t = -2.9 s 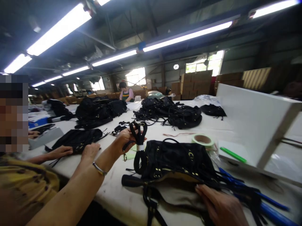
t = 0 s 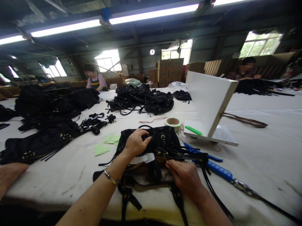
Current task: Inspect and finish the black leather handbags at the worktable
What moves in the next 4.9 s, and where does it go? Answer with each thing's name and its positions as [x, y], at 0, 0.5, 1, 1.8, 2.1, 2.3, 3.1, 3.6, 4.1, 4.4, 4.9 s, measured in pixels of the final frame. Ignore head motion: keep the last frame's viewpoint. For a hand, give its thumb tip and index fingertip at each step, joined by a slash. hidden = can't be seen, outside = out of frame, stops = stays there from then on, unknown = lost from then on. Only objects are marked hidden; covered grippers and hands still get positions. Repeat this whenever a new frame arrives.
left hand: [149, 137]/[149, 134] [147, 134]/[146, 137] [147, 138]/[147, 136] [160, 157]/[168, 152] [165, 149]/[161, 151] [163, 143]/[162, 145] [168, 151]/[169, 156] [169, 160]/[169, 160] [168, 161]/[168, 159] [167, 158]/[169, 160] [166, 154]/[167, 159]

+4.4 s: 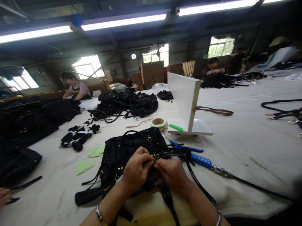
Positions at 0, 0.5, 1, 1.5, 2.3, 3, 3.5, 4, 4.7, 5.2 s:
left hand: [152, 161]/[154, 162] [150, 157]/[152, 161] [149, 153]/[149, 156] [152, 157]/[153, 160] [155, 160]/[156, 162] [153, 162]/[154, 163] [150, 163]/[153, 163] [152, 160]/[153, 162] stops
right hand: [157, 164]/[158, 170] [160, 164]/[157, 156] [158, 179]/[154, 177] [177, 161]/[176, 159] [160, 158]/[157, 157] [159, 159]/[158, 158] [158, 160]/[157, 160] stops

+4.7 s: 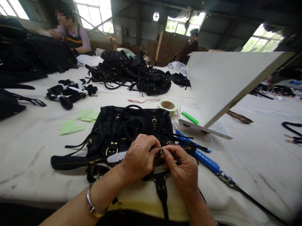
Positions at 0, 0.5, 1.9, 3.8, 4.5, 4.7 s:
black leather handbag with gold buckles: [132, 138] [132, 138] [132, 138] [135, 131] [133, 137] [133, 137]
left hand: [156, 147]/[158, 150] [156, 147]/[158, 150] [161, 149]/[161, 154] stops

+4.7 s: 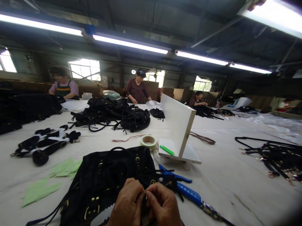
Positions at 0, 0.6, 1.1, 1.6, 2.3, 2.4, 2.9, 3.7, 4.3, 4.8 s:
right hand: [146, 190]/[146, 198] [147, 193]/[146, 192] [148, 191]/[148, 194] [151, 190]/[149, 192] [147, 192]/[151, 188] [148, 191]/[152, 186] [149, 191]/[153, 190] [149, 190]/[147, 190] stops

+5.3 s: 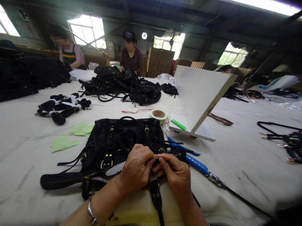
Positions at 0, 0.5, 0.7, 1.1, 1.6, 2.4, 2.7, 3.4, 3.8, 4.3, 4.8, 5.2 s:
black leather handbag with gold buckles: [126, 149] [126, 149] [126, 149] [127, 150] [125, 142] [125, 151] [126, 151] stops
right hand: [159, 158]/[155, 156] [158, 159]/[155, 157] [159, 159]/[155, 158] [158, 161]/[155, 165] [156, 161]/[156, 168] [159, 157]/[156, 162] [157, 159]/[156, 159] [160, 158]/[154, 155] stops

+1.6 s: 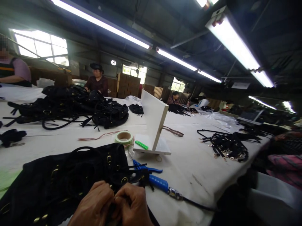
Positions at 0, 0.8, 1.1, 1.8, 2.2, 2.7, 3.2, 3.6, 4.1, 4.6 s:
black leather handbag with gold buckles: [71, 185] [69, 200] [70, 199] [71, 198] [72, 197] [71, 196] stops
left hand: [112, 195]/[110, 210] [108, 192]/[107, 204] [108, 192]/[106, 203] [109, 192]/[107, 203] [109, 192]/[108, 203] [109, 193]/[108, 204] stops
right hand: [115, 197]/[115, 206] [117, 191]/[114, 198] [114, 194]/[114, 194] [116, 192]/[111, 189] [117, 191]/[111, 190] [116, 191]/[111, 190] [116, 192]/[111, 190] [116, 191]/[111, 189] [116, 193]/[110, 191] [115, 193]/[114, 192]

